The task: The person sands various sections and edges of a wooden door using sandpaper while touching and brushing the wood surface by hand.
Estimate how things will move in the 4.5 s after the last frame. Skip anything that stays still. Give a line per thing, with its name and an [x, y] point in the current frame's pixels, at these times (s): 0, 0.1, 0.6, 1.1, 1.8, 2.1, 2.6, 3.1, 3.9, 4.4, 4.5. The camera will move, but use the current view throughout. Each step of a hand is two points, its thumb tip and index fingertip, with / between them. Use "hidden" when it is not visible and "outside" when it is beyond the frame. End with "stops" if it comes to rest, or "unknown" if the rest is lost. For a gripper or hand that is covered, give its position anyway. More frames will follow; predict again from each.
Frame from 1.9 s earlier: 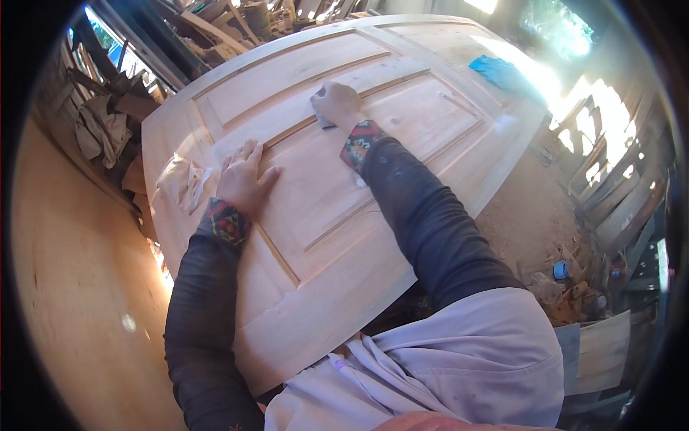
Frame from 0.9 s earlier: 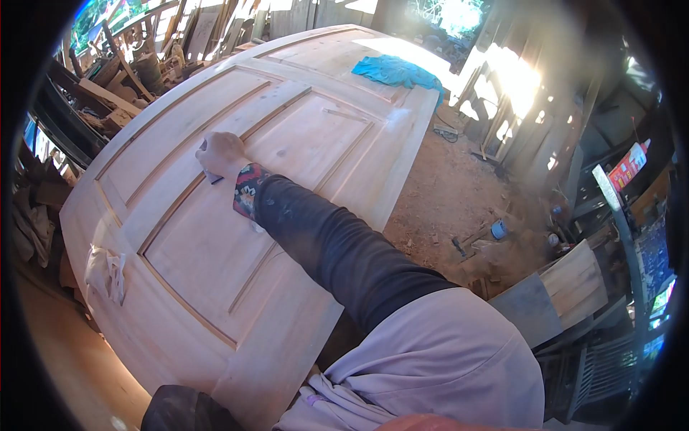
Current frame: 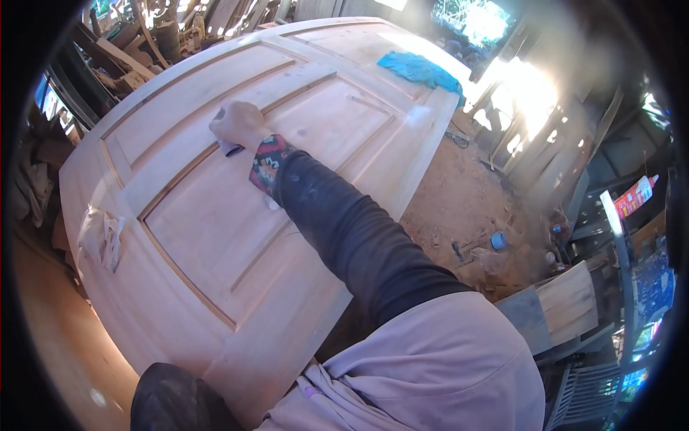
folded piece of sandpaper: [226, 140] [230, 112] [196, 137] [228, 111] [201, 125] [185, 137] [247, 101] [226, 110] [226, 108] [184, 140] [175, 116]
right hand: [216, 124]/[223, 119] [223, 95]/[228, 94] [194, 139]/[198, 141] [219, 117]/[222, 119] [201, 131]/[205, 127] [188, 143]/[187, 141] [222, 116]/[227, 115] [209, 122]/[210, 123] [210, 122]/[214, 118] [183, 139]/[183, 132] [176, 122]/[176, 115]

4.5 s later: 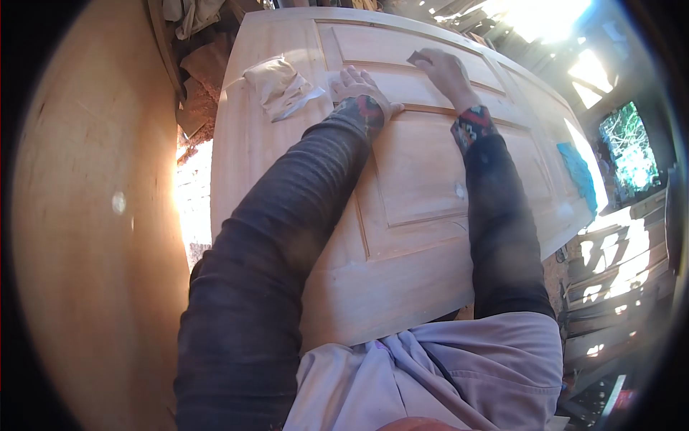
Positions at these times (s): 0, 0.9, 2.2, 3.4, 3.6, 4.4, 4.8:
folded piece of sandpaper: [417, 59] [366, 58] [420, 61] [366, 59] [412, 60] [367, 59] [384, 61]
right hand: [416, 65]/[417, 59] [366, 59]/[371, 55] [418, 65]/[420, 60] [367, 58]/[369, 55] [409, 61]/[408, 59] [368, 59]/[372, 58] [384, 62]/[389, 59]

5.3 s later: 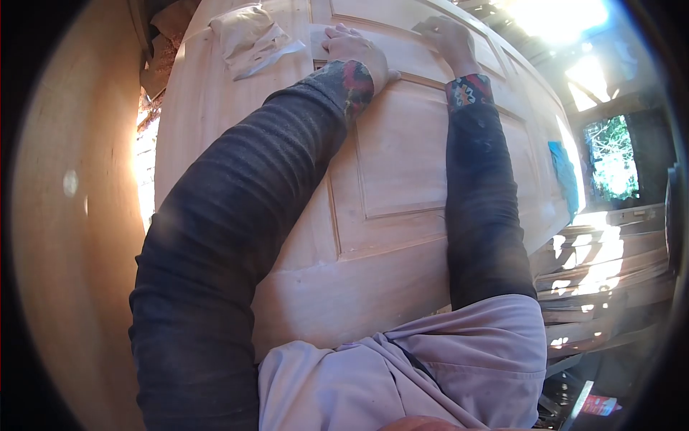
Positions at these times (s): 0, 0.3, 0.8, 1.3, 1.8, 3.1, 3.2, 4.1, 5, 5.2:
folded piece of sandpaper: [422, 28] [397, 29] [396, 22] [418, 26] [398, 26] [422, 32] [425, 34] [401, 23] [345, 18] [366, 16]
left hand: [394, 71]/[350, 29] [395, 72]/[352, 30] [394, 74]/[352, 29] [393, 72]/[350, 30] [396, 73]/[353, 32] [393, 71]/[350, 33] [395, 69]/[352, 33] [393, 71]/[353, 35] [393, 78]/[365, 60] [391, 75]/[364, 56]
right hand: [427, 30]/[430, 25] [403, 30]/[400, 28] [397, 25]/[396, 22] [415, 25]/[414, 24] [396, 31]/[397, 26] [421, 30]/[422, 32] [423, 30]/[426, 32] [402, 28]/[402, 27] [344, 15]/[353, 13] [366, 15]/[375, 16]

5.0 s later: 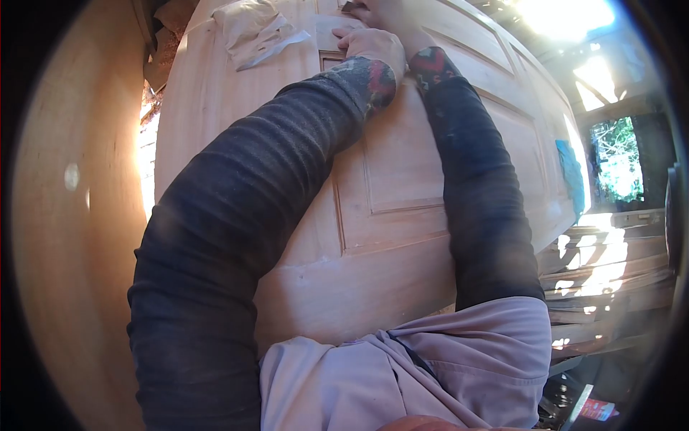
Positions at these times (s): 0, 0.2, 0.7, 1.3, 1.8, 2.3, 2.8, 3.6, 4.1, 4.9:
folded piece of sandpaper: [352, 9] [374, 8] [395, 12] [399, 12] [386, 10] [386, 14] [435, 28] [443, 35] [457, 38] [463, 37]
right hand: [351, 6]/[360, 4] [374, 6]/[383, 7] [395, 16]/[399, 17] [398, 10]/[401, 14] [385, 10]/[390, 10] [387, 13]/[392, 14] [433, 28]/[434, 27] [449, 36]/[449, 36] [453, 34]/[453, 34] [461, 38]/[463, 37]

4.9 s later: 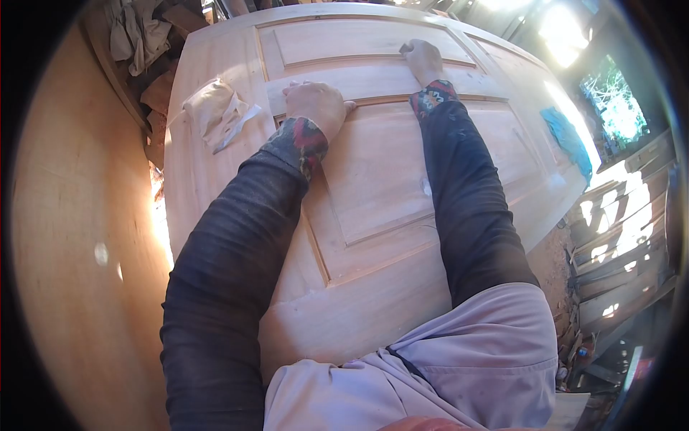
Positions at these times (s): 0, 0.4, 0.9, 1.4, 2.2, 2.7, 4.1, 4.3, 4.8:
folded piece of sandpaper: [405, 50] [396, 50] [385, 48] [400, 47] [349, 53] [366, 47] [411, 42] [381, 43] [378, 50]
left hand: [354, 104]/[321, 101] [354, 103]/[320, 103] [355, 105]/[322, 105] [354, 104]/[320, 105] [354, 103]/[321, 104] [355, 103]/[321, 105] [353, 103]/[320, 104] [349, 102]/[317, 98] [349, 102]/[310, 72]
right hand: [402, 51]/[405, 49] [394, 52]/[396, 49] [384, 50]/[387, 48] [397, 49]/[404, 48] [349, 56]/[352, 50] [365, 51]/[368, 47] [406, 41]/[412, 42] [377, 44]/[386, 43] [373, 45]/[385, 51]

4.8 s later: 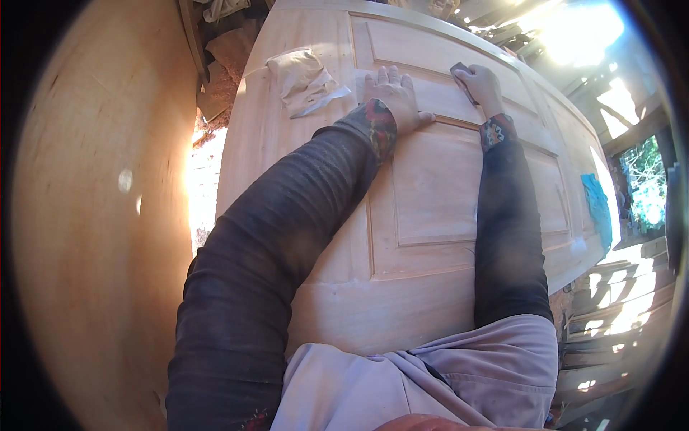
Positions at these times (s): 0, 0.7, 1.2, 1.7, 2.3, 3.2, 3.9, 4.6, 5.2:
folded piece of sandpaper: [461, 75] [467, 80] [372, 62] [364, 48] [369, 59] [375, 46] [368, 57] [356, 55] [357, 56]
left hand: [430, 115]/[401, 74] [430, 112]/[390, 72] [428, 172]/[410, 119] [419, 164]/[406, 119] [427, 167]/[411, 118] [427, 166]/[411, 119] [424, 165]/[412, 118] [424, 165]/[410, 123] [424, 165]/[406, 123]
right hand: [458, 69]/[467, 78] [463, 71]/[471, 76] [368, 49]/[379, 54] [357, 37]/[364, 40] [358, 51]/[363, 56] [373, 50]/[376, 46] [364, 57]/[366, 56] [345, 63]/[366, 55] [352, 67]/[365, 56]

